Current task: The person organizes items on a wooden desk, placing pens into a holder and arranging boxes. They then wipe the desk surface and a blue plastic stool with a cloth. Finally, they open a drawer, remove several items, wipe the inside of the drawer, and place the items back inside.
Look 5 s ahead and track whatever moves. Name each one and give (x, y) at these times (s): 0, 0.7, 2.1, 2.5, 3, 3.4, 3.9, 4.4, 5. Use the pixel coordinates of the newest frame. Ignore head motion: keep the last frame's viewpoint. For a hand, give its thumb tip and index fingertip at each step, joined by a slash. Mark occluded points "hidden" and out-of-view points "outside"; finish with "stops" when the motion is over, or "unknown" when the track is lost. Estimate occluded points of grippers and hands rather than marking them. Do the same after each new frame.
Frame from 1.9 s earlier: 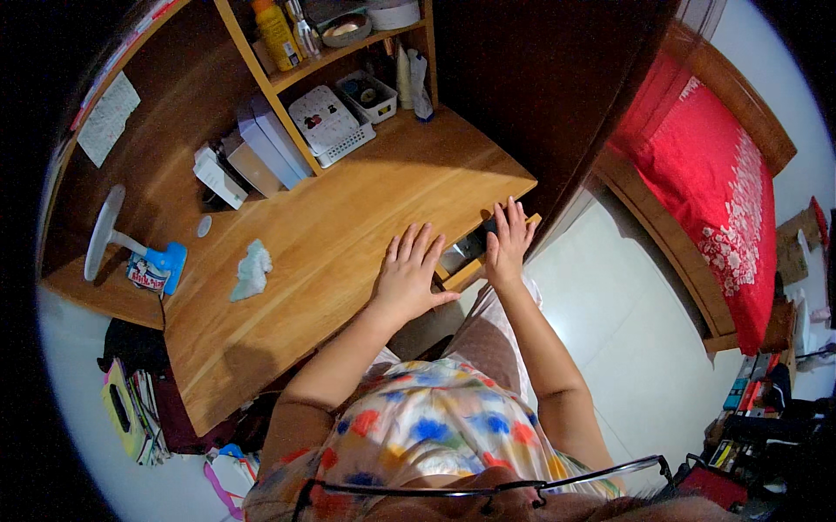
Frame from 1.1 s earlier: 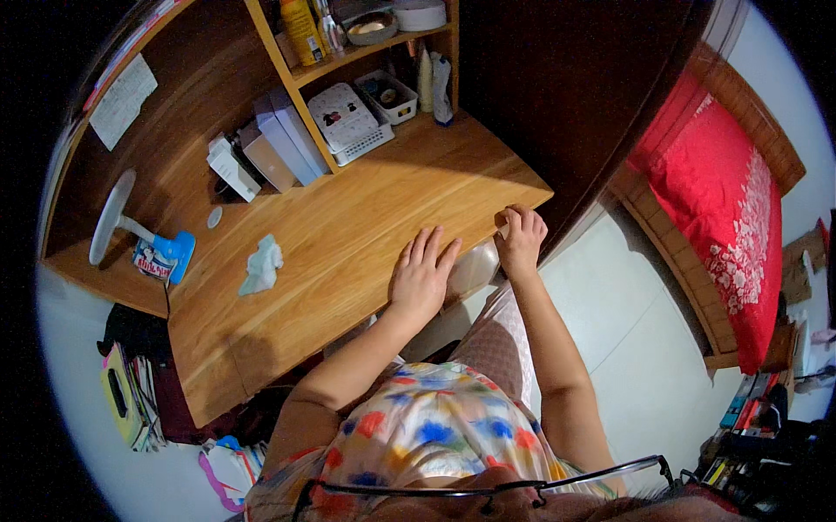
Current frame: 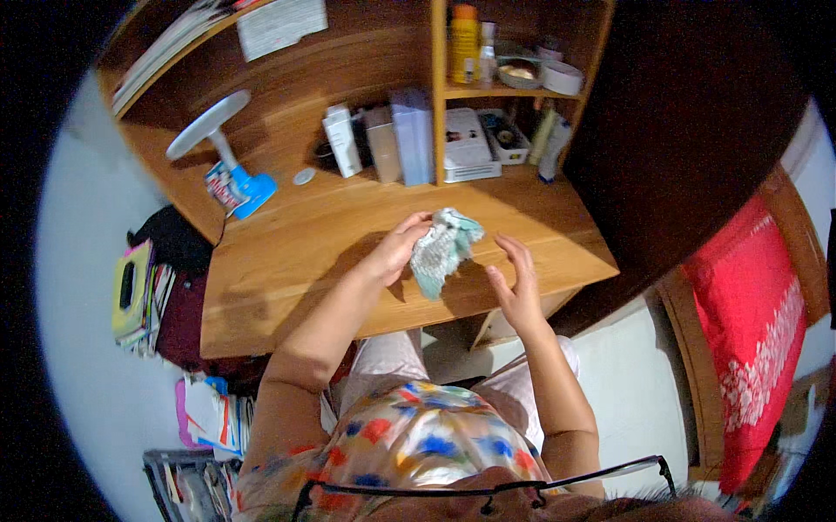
green and white cloth: (443, 248) (568, 212) hidden hidden hidden hidden hidden outside outside
left hand: (430, 225)/(439, 216) (570, 210)/(574, 218) (791, 450)/(784, 452) unknown
right hand: (490, 270)/(499, 240) (574, 220)/(581, 213) unknown

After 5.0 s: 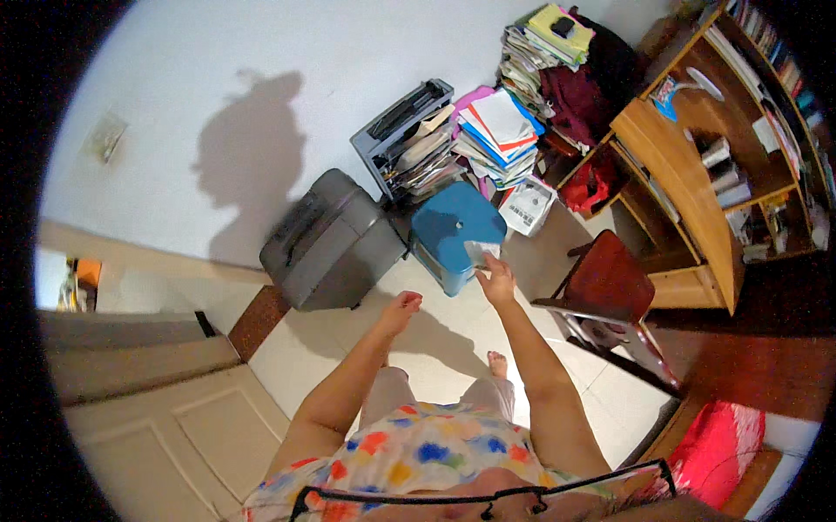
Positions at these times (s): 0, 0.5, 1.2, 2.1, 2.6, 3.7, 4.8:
green and white cloth: (482, 253) (477, 248) (477, 248) (506, 289) (497, 237) (501, 235) (530, 255)
blue plastic stool: (456, 232) (456, 232) (470, 241) (492, 276) stops
left hand: (417, 300)/(420, 297) (408, 288)/(409, 280) (427, 237)/(417, 220) (461, 267)/(457, 249) stops
right hand: (480, 273)/(486, 255) (457, 290)/(479, 283) (479, 270)/(506, 263) (497, 296)/(510, 280) (490, 243)/(500, 229) (496, 240)/(507, 227) (524, 259)/(537, 249)

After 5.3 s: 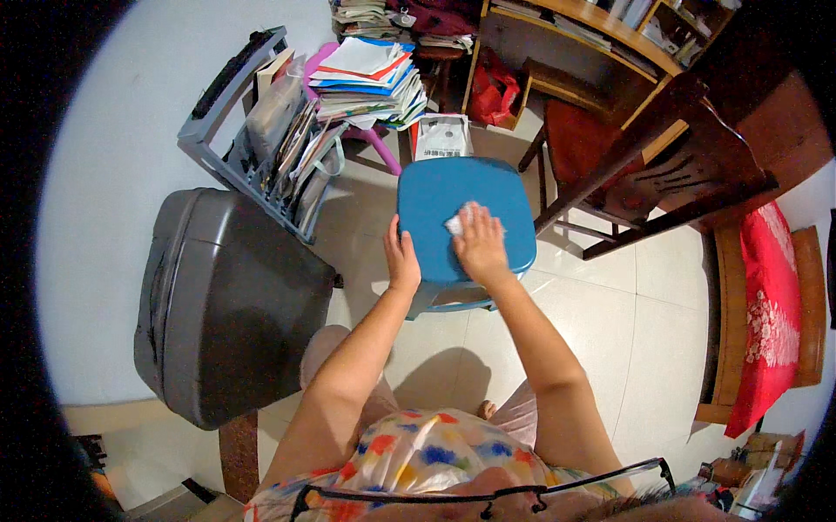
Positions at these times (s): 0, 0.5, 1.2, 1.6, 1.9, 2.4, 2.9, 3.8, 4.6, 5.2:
green and white cloth: (462, 221) (454, 265) (537, 226) (529, 172) (525, 158) (481, 171) (435, 197) (517, 214) (478, 144) (521, 246)
blue plastic stool: (464, 227) (460, 228) (462, 227) (455, 212) (452, 206) (447, 202) (453, 204) (443, 200) (435, 209) (431, 209)
left hand: (404, 232)/(396, 217) (394, 235)/(388, 217) (395, 242)/(410, 246) (384, 212)/(405, 215) (393, 216)/(409, 217) (386, 207)/(403, 211) (379, 202)/(397, 200) (424, 223)/(377, 203) (398, 230)/(357, 206) (387, 223)/(347, 204)
right hand: (457, 240)/(466, 211) (458, 287)/(452, 259) (539, 234)/(537, 220) (530, 181)/(531, 164) (528, 169)/(530, 150) (471, 189)/(485, 160) (426, 221)/(426, 191) (511, 218)/(524, 206) (471, 155)/(486, 136) (517, 249)/(522, 245)

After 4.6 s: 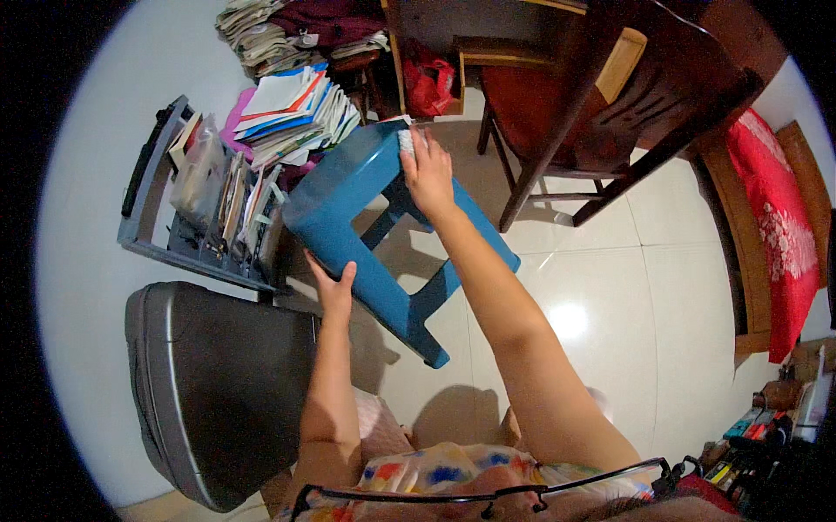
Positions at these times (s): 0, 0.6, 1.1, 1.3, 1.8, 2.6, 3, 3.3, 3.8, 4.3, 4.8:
green and white cloth: (409, 141) (501, 234) (473, 221) (438, 260) (427, 281) (456, 238) (417, 286) (393, 267) (429, 162) (470, 207) (450, 271)
left hand: (354, 262)/(307, 248) (341, 257)/(297, 250) (347, 251)/(301, 243) (346, 247)/(300, 242) (354, 245)/(304, 239) (363, 251)/(311, 245) (366, 253)/(314, 247) (371, 257)/(318, 249) (376, 260)/(320, 250) (373, 257)/(319, 248) (363, 250)/(313, 245)
right hand: (405, 155)/(415, 129) (497, 239)/(502, 232) (466, 234)/(475, 214) (433, 277)/(438, 252) (432, 299)/(423, 276) (454, 251)/(450, 234) (417, 298)/(413, 281) (401, 273)/(396, 254) (425, 178)/(417, 153) (469, 226)/(456, 204) (431, 294)/(444, 264)

